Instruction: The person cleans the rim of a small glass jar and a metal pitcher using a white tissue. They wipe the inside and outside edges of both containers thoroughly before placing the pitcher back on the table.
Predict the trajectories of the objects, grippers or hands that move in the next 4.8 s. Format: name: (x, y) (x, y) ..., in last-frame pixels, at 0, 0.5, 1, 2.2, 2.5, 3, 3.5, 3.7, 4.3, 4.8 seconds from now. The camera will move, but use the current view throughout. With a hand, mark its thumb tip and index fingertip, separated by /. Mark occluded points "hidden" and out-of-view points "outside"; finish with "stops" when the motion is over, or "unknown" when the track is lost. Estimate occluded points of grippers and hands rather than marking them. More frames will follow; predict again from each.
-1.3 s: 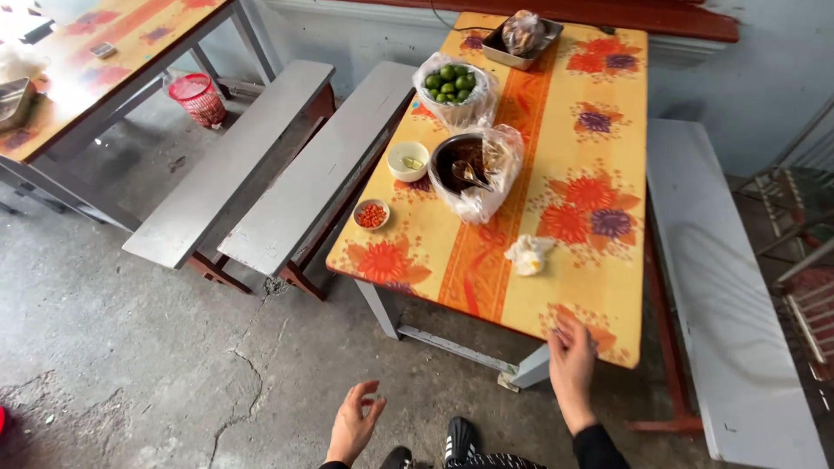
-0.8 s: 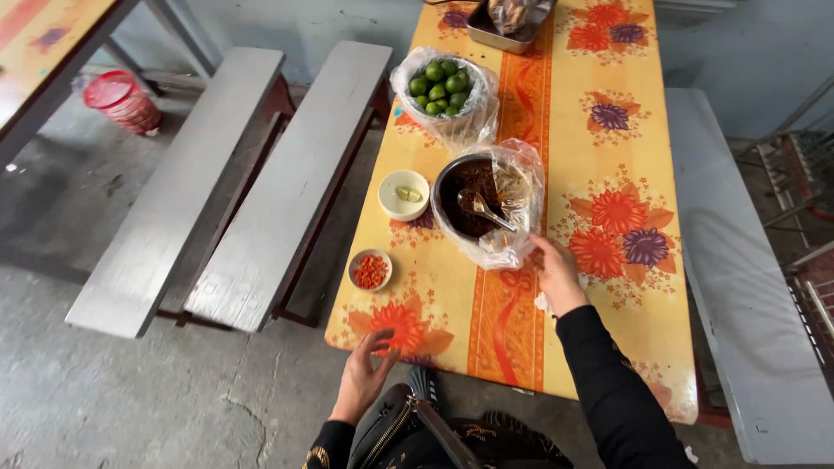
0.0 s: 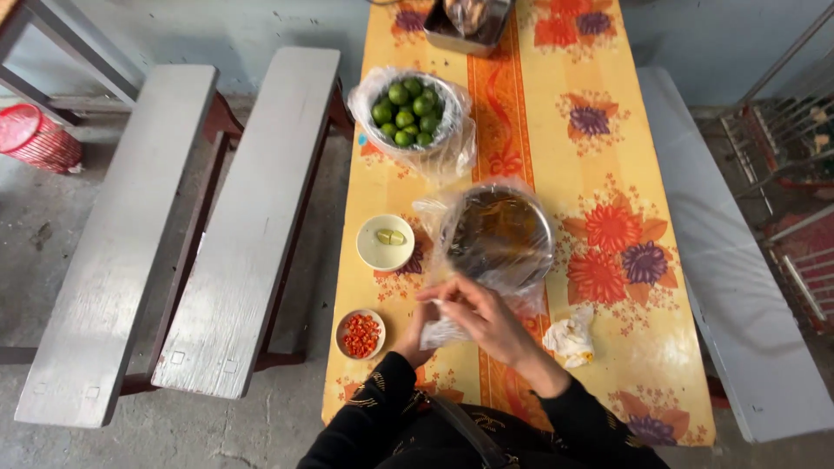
clear plastic bag: (472, 276) (509, 286) (469, 293) (521, 340) (509, 332) (490, 316) (479, 300) (484, 305) (489, 287) (491, 295)
left hand: (436, 279)/(458, 291) (424, 229)/(418, 198) (392, 348)/(390, 349) (486, 333)/(475, 323) (472, 341)/(465, 337) (483, 311)/(452, 299) (469, 299)/(469, 296) (472, 296)/(477, 300) (493, 303)/(483, 300) (479, 307)/(482, 314)
right hand: (439, 309)/(438, 312) (497, 376)/(522, 348) (494, 362)/(494, 337) outside/(487, 444) (561, 368)/(577, 347) (491, 337)/(508, 308) (488, 339)/(492, 325) (509, 307)/(518, 308) (485, 309)/(488, 300) (505, 308)/(507, 303)

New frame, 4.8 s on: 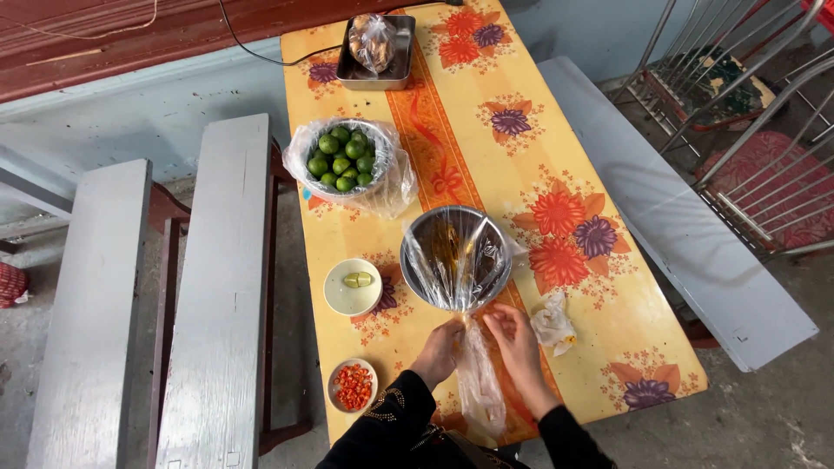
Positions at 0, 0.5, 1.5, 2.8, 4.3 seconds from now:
clear plastic bag: (469, 313) (467, 302) (466, 307) (440, 286) (441, 279)
left hand: (463, 326)/(468, 331) (454, 326)/(447, 315) (461, 315)/(471, 315) (414, 327)/(400, 326) (410, 317)/(401, 320)
right hand: (486, 321)/(486, 314) (464, 327)/(471, 313) (491, 341)/(490, 342) (427, 318)/(421, 314) (424, 318)/(417, 311)

